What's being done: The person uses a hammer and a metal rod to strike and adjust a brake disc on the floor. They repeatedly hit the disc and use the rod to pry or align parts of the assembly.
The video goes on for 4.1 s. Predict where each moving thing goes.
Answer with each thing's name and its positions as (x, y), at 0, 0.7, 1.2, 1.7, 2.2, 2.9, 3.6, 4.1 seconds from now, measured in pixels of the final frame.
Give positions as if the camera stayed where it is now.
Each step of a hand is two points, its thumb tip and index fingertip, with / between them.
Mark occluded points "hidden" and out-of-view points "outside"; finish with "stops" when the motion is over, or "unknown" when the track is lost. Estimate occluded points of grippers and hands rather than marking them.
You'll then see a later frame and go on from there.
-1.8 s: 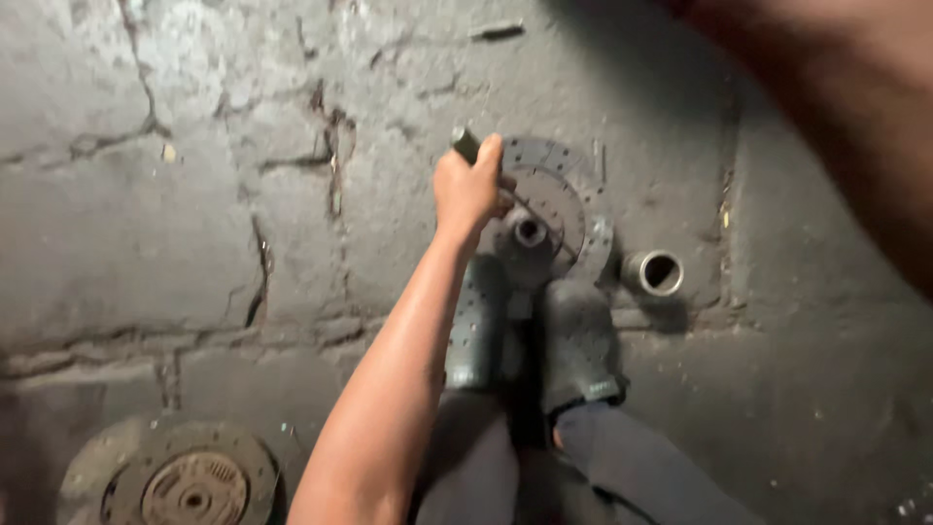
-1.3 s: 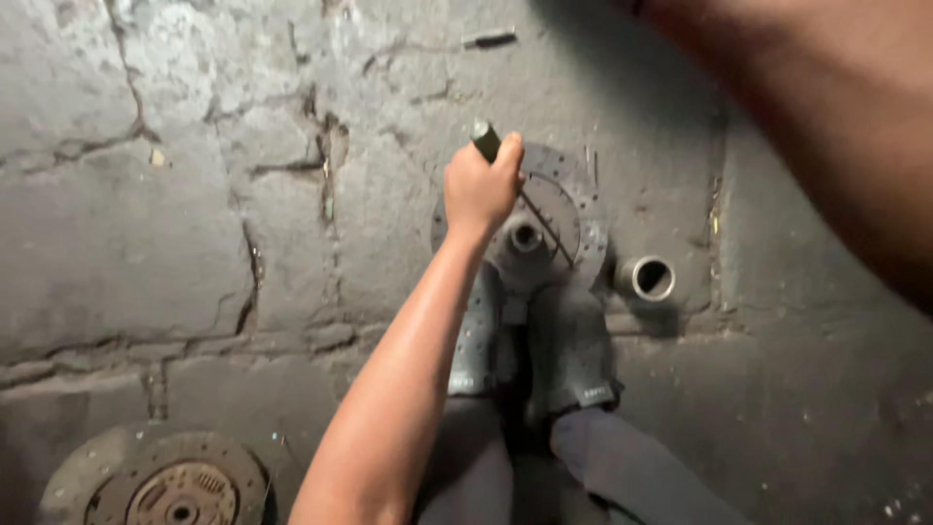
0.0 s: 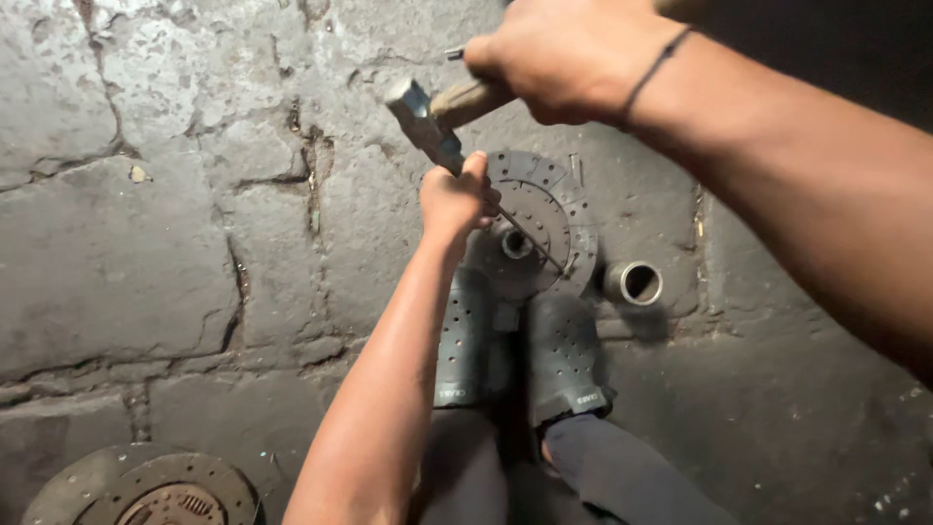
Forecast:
wooden-handled hammer: (488, 92) (651, 170) (674, 233) (675, 265) (675, 265) (675, 265) (655, 265) (677, 256)
green-handled screwdriver: (496, 207) (483, 226) (451, 222) (459, 206) (462, 210) (491, 207) (502, 207) (533, 220)
left hand: (479, 153)/(484, 184) (453, 178)/(472, 203) (407, 173)/(428, 199) (426, 154)/(443, 185) (434, 158)/(449, 190) (477, 160)/(486, 187) (492, 165)/(500, 187) (532, 185)/(530, 209)
right hand: (529, 86)/(505, 76) (644, 211)/(660, 161) (656, 256)/(682, 233) (575, 284)/(569, 255) (567, 282)/(573, 270) (645, 212)/(651, 202) (647, 265)/(659, 271) (664, 248)/(667, 257)

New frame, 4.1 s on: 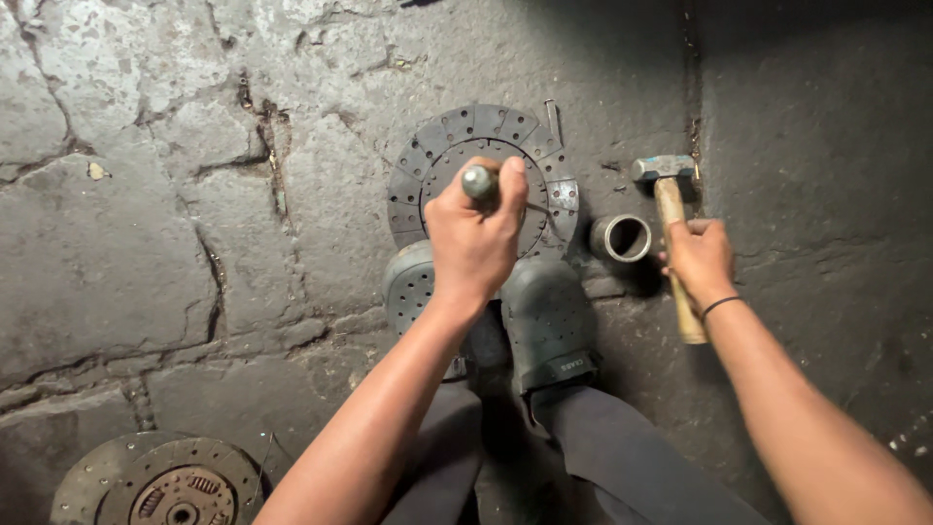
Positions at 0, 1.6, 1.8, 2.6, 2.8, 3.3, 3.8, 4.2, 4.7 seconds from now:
wooden-handled hammer: (675, 230) (415, 19) (403, 7) outside outside hidden hidden hidden hidden
green-handled screwdriver: (510, 198) (540, 180) (514, 163) (518, 167) (513, 165) (509, 172) (510, 148) (524, 162) (519, 150)
left hand: (506, 160)/(508, 186) (539, 120)/(520, 146) (511, 109)/(511, 151) (516, 106)/(524, 139) (512, 107)/(520, 140) (506, 115)/(505, 129) (508, 99)/(507, 109) (537, 94)/(533, 142) (526, 89)/(531, 132)
right hand: (671, 222)/(675, 232) outside unknown

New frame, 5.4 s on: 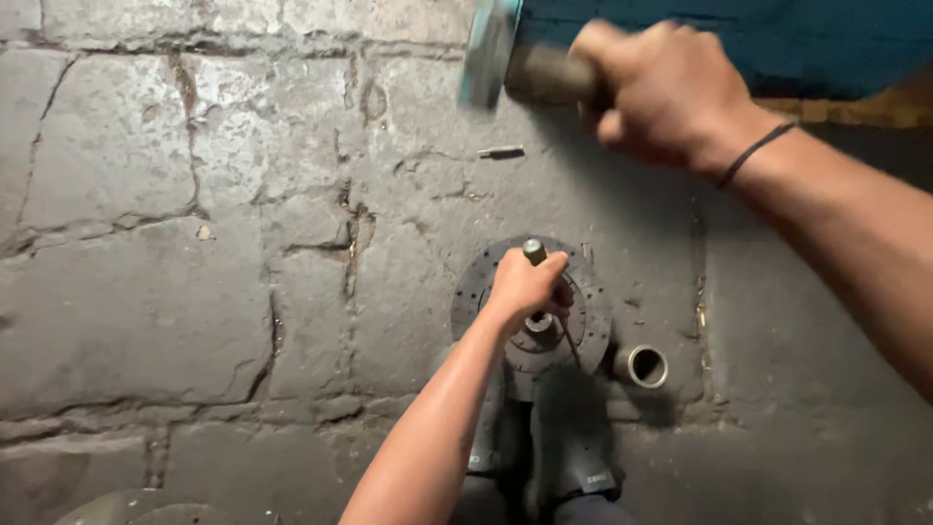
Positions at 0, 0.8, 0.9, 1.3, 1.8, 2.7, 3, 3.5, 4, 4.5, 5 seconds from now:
wooden-handled hammer: (583, 80) outside outside hidden outside outside outside (542, 509) stops
green-handled screwdriver: (554, 299) (492, 362) (572, 408) outside (714, 415) (497, 361) (455, 405) (463, 417) (453, 411) (451, 418) (378, 445)
perforated steel clutch disc with hub: (534, 318) (534, 318) (534, 318) (534, 318) (534, 318) (534, 318) (534, 318) (534, 318) (518, 324) (504, 320) (424, 353)
left hand: (562, 264)/(567, 286) (524, 291)/(516, 328) (653, 340)/(605, 370) outside (804, 467)/(748, 408) (514, 359)/(499, 338) (458, 360)/(443, 344) (470, 383)/(463, 369) (474, 371)/(465, 376) (450, 367)/(448, 384) (378, 387)/(373, 400)
right hand: (593, 131)/(593, 94) outside/(886, 483) outside outside (897, 524)/outside (562, 494)/(568, 502) (558, 492)/(566, 499) (567, 400)/(580, 397) (555, 336)/(569, 326) (531, 344)/(566, 332) (512, 389)/(519, 397)

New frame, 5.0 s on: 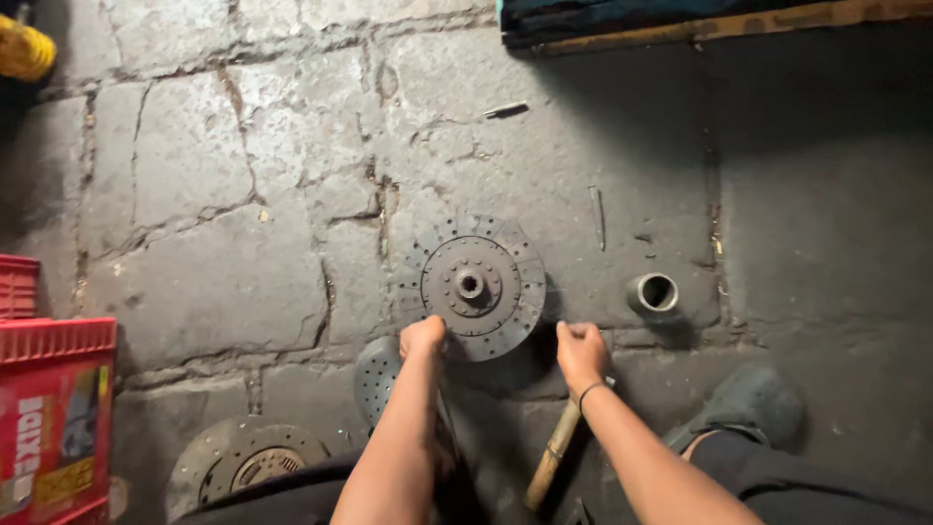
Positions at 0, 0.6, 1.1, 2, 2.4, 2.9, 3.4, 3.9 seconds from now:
wooden-handled hammer: (561, 435) (578, 418) (605, 407) (607, 408) (606, 398) (603, 384) (602, 398) (644, 421)
green-handled screwdriver: (434, 372) (444, 297) (516, 259) (502, 307) (534, 307) (543, 299) (598, 307) (598, 303)
left hand: (433, 321)/(429, 334) (449, 248)/(451, 262) (535, 205)/(528, 228) (516, 285)/(503, 294) (563, 296)/(543, 298) (567, 288)/(549, 296) (630, 316)/(600, 309) (659, 354)/(642, 334)
right hand: (556, 322)/(564, 331) (564, 403)/(590, 406) (588, 341)/(585, 357) (578, 375)/(588, 371) (579, 372)/(595, 370) (578, 358)/(598, 349) (575, 370)/(594, 362) (621, 369)/(622, 374)

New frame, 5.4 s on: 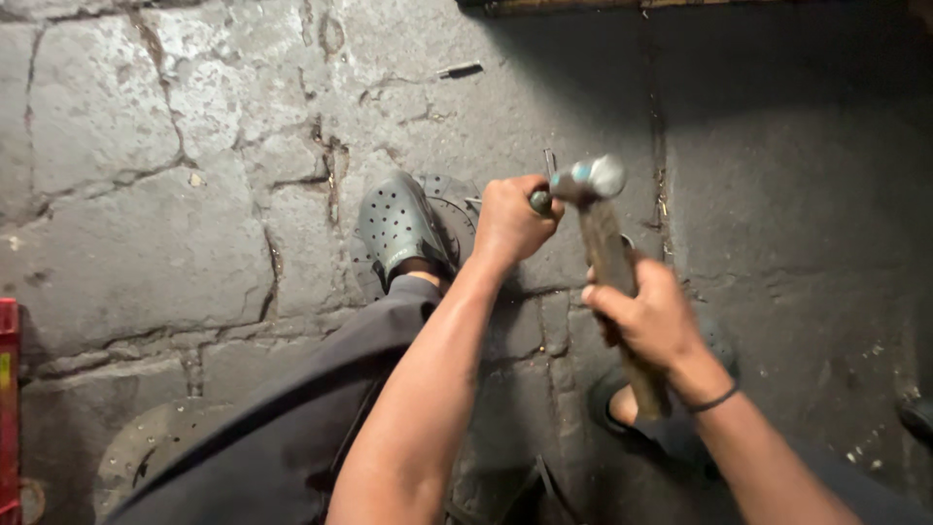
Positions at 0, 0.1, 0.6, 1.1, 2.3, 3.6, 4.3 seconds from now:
wooden-handled hammer: (612, 270) (652, 233) (623, 255) (595, 281) (602, 252) (707, 174) (625, 257)
green-handled screwdriver: (518, 203) (515, 200) (508, 199) (500, 198) (491, 195) (490, 184) (500, 213)
left hand: (557, 202)/(547, 199) (556, 196)/(547, 197) (558, 205)/(548, 201) (561, 205)/(547, 193) (545, 186)/(536, 182) (542, 176)/(525, 168) (553, 214)/(545, 198)
right hand: (595, 294)/(594, 281) (629, 277)/(630, 261) (586, 282)/(597, 298) (564, 296)/(580, 304) (573, 277)/(590, 279) (624, 262)/(637, 255) (590, 268)/(605, 272)

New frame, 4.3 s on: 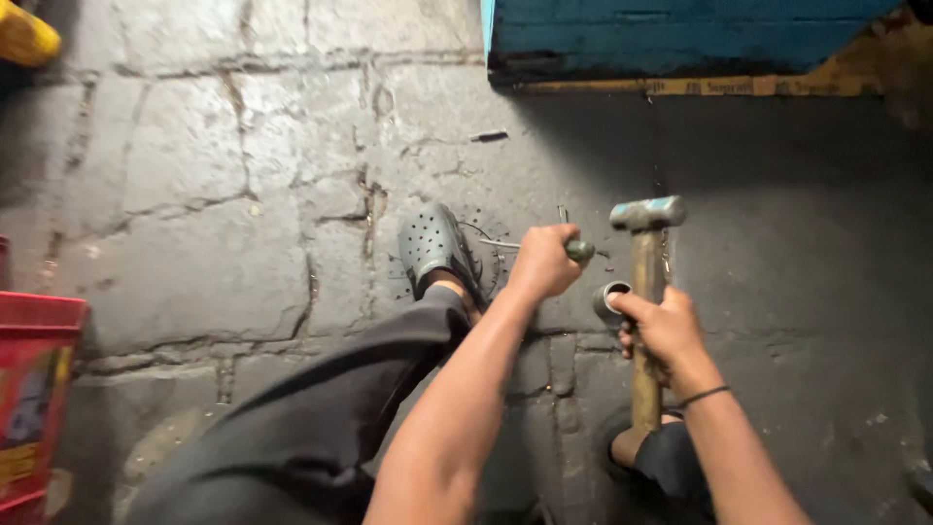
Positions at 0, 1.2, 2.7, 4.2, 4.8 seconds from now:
wooden-handled hammer: (647, 292) (574, 375) stops
green-handled screwdriver: (539, 246) (428, 315) (369, 303) (387, 252) (377, 168)
perforated steel clutch disc with hub: (455, 268) (455, 268) (439, 269) (493, 236) (459, 236)
left hand: (586, 251)/(580, 238) (434, 279)/(433, 288) (394, 249)/(397, 267) (400, 201)/(399, 224) (430, 140)/(410, 175)
right hand: (614, 300)/(628, 306) (560, 368)/(590, 361) (522, 325)/(514, 343) (518, 245)/(530, 230) (513, 250)/(504, 233)

